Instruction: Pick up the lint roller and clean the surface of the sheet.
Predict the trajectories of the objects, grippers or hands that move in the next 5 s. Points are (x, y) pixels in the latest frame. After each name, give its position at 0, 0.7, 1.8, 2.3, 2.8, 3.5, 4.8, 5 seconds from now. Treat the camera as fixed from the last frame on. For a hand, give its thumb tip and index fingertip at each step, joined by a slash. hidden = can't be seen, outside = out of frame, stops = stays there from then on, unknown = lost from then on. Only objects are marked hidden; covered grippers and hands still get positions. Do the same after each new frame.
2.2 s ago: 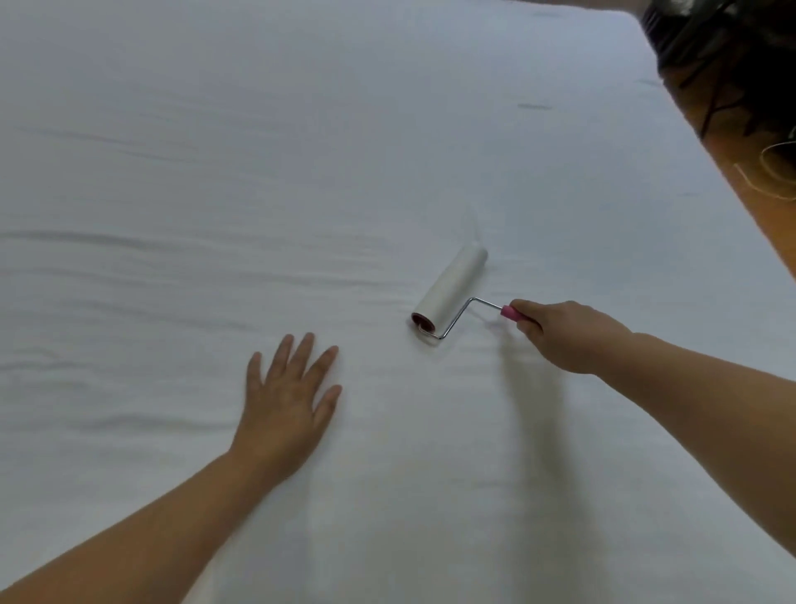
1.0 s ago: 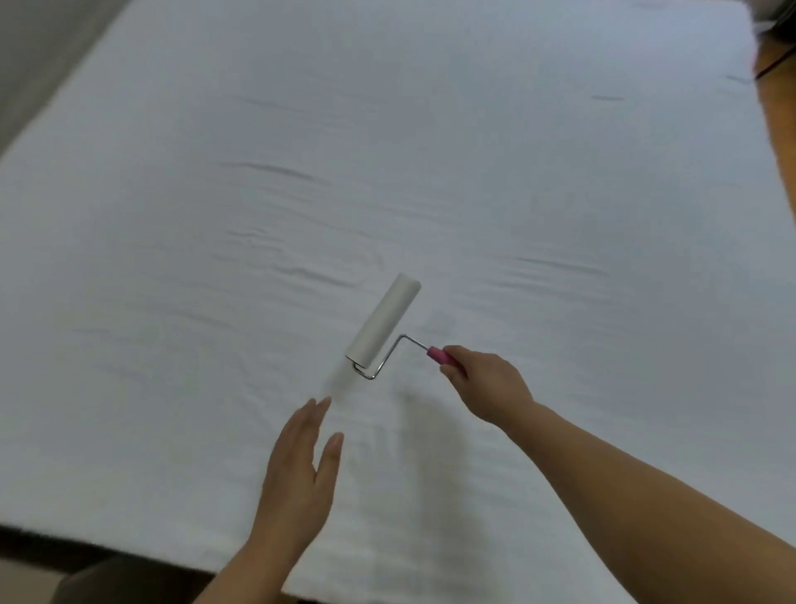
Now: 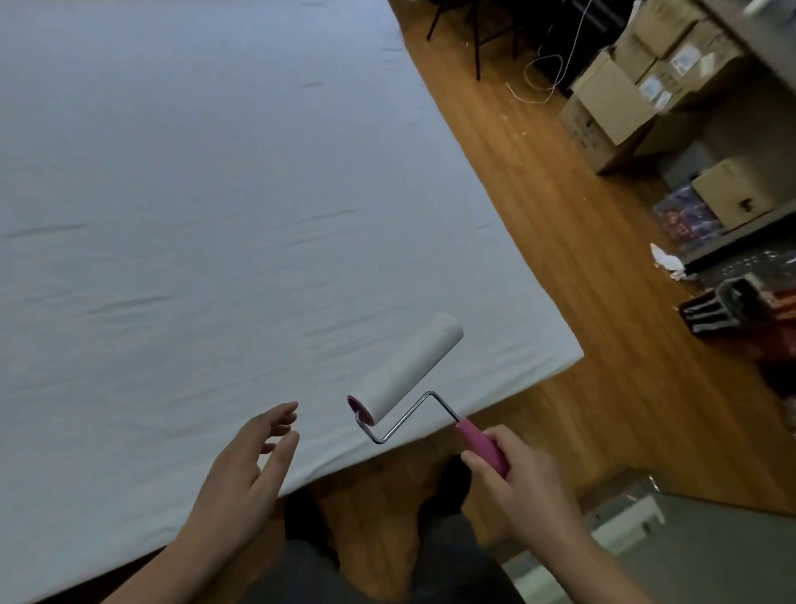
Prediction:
lint roller with pink handle: (408, 370) (685, 304) outside (765, 104) (700, 16) outside outside outside
left hand: (291, 435)/(297, 405) (659, 346)/(635, 329) outside/(790, 172) (782, 118)/(767, 113) outside outside outside outside
right hand: (461, 460)/(473, 460) (759, 378)/(753, 380) outside outside (750, 32)/(751, 36) outside outside outside

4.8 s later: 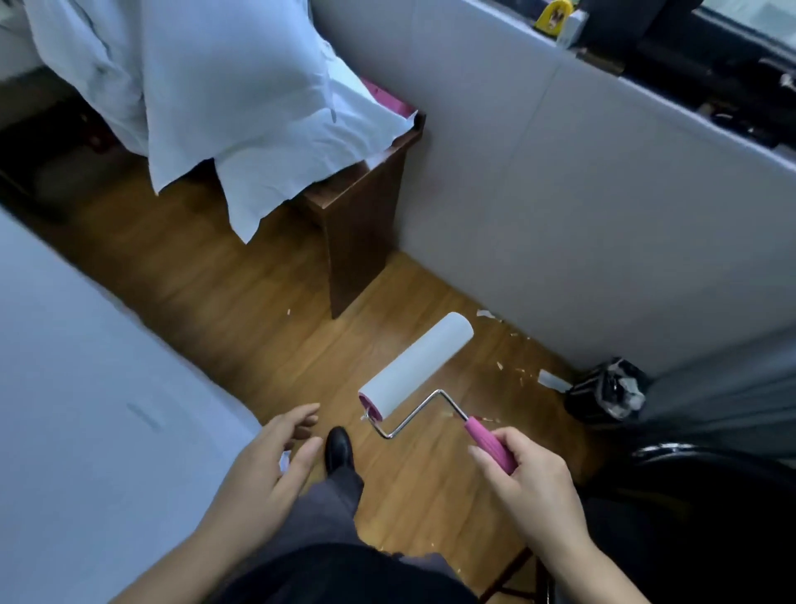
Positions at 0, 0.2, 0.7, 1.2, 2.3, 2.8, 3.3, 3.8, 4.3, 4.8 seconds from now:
lint roller with pink handle: (418, 366) (428, 298) (435, 156) (440, 82) (418, 56) (388, 16) outside outside outside outside
pink plastic roller cover: (387, 100) (387, 100) (387, 100) (387, 100) (383, 78) outside outside outside outside outside
left hand: (315, 442)/(325, 409) (325, 296)/(332, 280) (371, 174)/(373, 164) (396, 86)/(389, 83) (389, 79)/(378, 87) outside outside outside outside outside
right hand: (471, 453)/(485, 456) (470, 371)/(480, 375) (475, 207)/(482, 206) (479, 115)/(485, 119) (464, 74)/(468, 79) (440, 45)/(441, 46) outside outside outside outside/(362, 4)

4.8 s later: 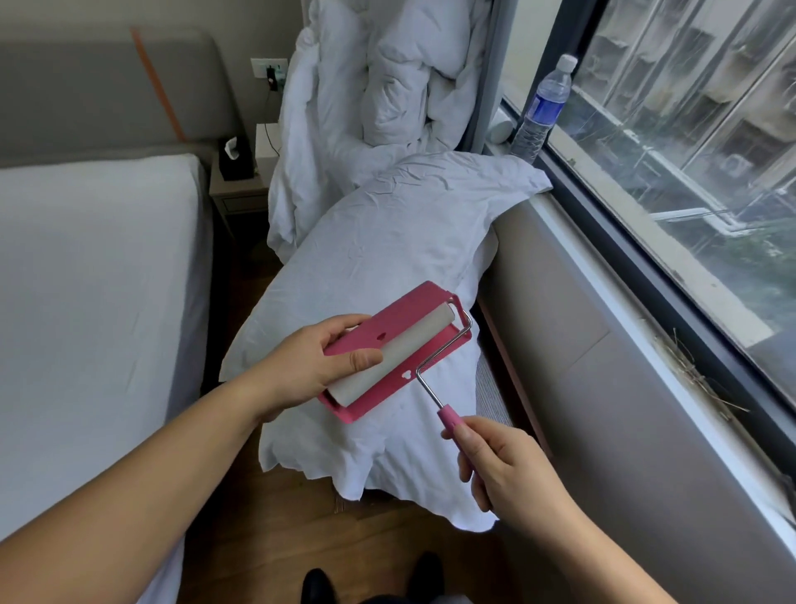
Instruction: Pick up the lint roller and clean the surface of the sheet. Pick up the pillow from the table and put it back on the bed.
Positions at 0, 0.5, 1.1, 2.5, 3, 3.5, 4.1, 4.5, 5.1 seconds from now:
lint roller with pink handle: (398, 352) (597, 367) (586, 369) (506, 369) (516, 379) (488, 376) stops
pink plastic roller cover: (391, 349) (510, 391) (518, 375) (492, 370) (495, 377) (476, 377) stops
left hand: (380, 351)/(379, 317) (494, 376)/(478, 369) (497, 377)/(485, 348) (463, 388)/(453, 367) (454, 400)/(451, 383) (457, 406)/(453, 388) (342, 418)/(353, 393) (235, 429)/(243, 400) (222, 384)/(227, 359)
right hand: (457, 422)/(441, 442) (544, 440)/(543, 441) (515, 438)/(511, 456) (490, 362)/(490, 370) (518, 389)/(520, 393) (506, 410)/(504, 407) (455, 421)/(449, 413) (400, 430)/(388, 418) (380, 307)/(431, 305)

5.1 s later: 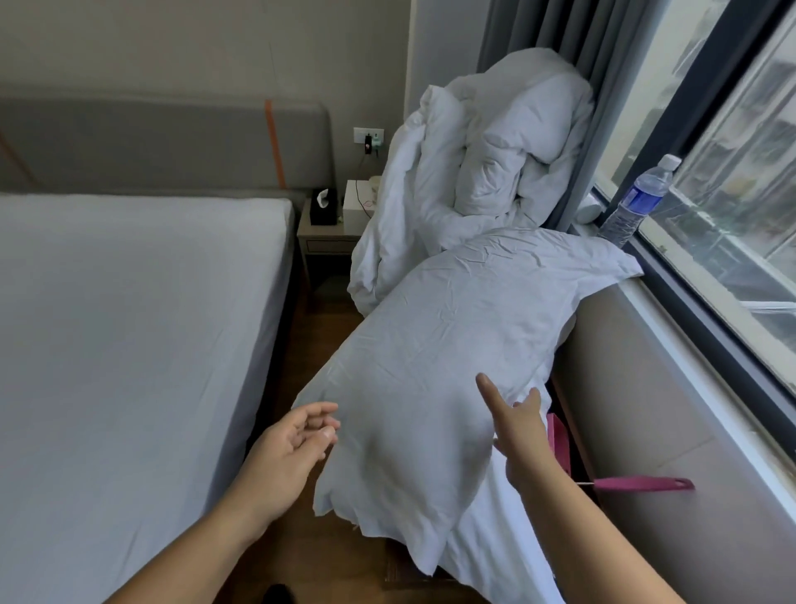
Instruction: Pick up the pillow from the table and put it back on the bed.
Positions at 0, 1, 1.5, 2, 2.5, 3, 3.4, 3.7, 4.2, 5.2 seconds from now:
white pillow: (442, 367) (444, 349) (426, 352) (340, 358) (253, 364) (194, 390) (178, 325) (204, 259) (251, 224) (210, 182)
left hand: (327, 426)/(336, 403) (297, 315)/(306, 305) (319, 285)/(325, 282) unknown
right hand: (477, 375)/(520, 379) (488, 295)/(490, 287) (485, 266)/(491, 252) unknown

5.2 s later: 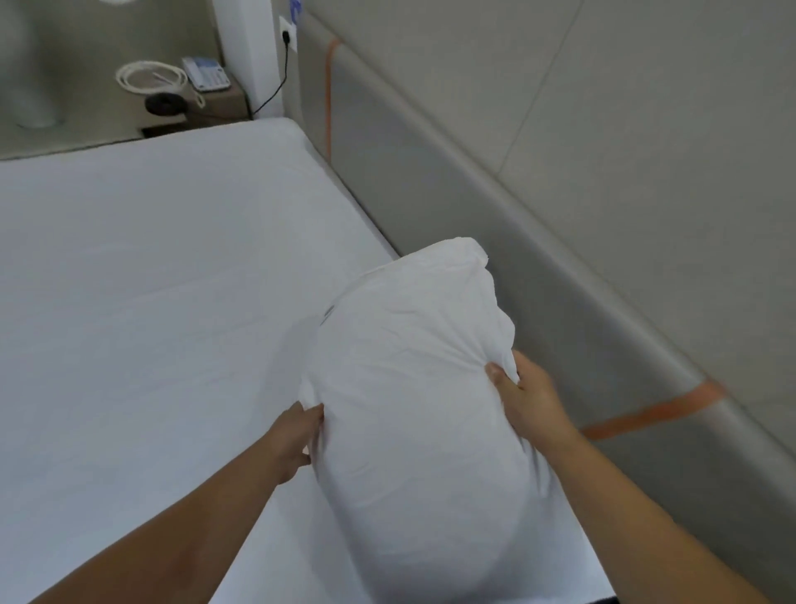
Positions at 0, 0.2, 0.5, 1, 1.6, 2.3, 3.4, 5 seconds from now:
white pillow: (420, 430) (438, 365) (425, 344) (370, 398) (393, 352) (420, 336) (440, 335) (437, 349)
left hand: (332, 402)/(328, 403) (357, 358)/(345, 353) (347, 343)/(342, 350) (324, 401)/(296, 408) (348, 362)/(348, 360) (378, 363)/(360, 370) (401, 377)/(398, 374) (412, 495)/(406, 501)
right hand: (491, 365)/(480, 355) (476, 316)/(474, 324) (366, 394)/(368, 367) (412, 379)/(434, 369) (427, 320)/(422, 311) (476, 335)/(489, 326) (488, 323)/(493, 335) (561, 388)/(564, 383)

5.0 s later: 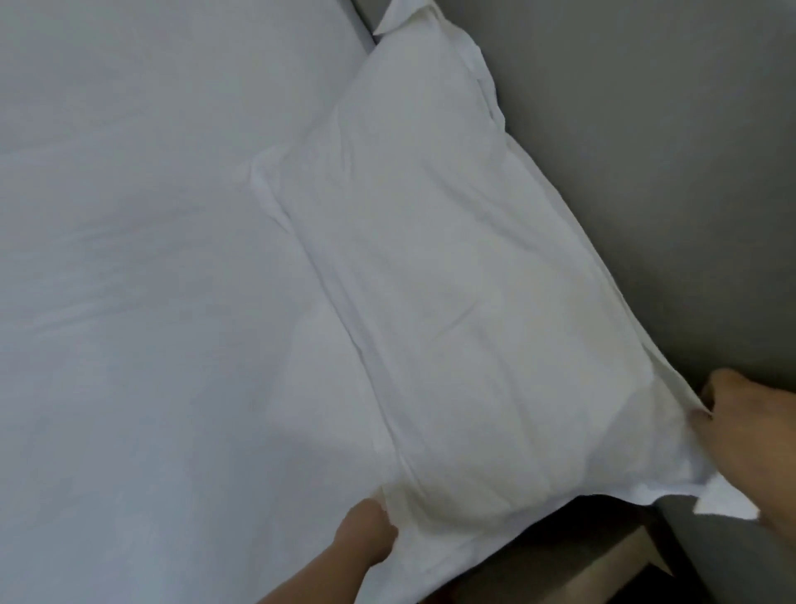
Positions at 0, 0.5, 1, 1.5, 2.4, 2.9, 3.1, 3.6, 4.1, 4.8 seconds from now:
white pillow: (460, 299) (454, 298) (477, 300) hidden hidden hidden hidden (464, 279) stops
left hand: (391, 523)/(383, 522) (352, 380)/(357, 389) (347, 353)/(351, 367) unknown
right hand: (707, 423)/(730, 426) (559, 251)/(581, 252) (580, 249)/(599, 272) unknown

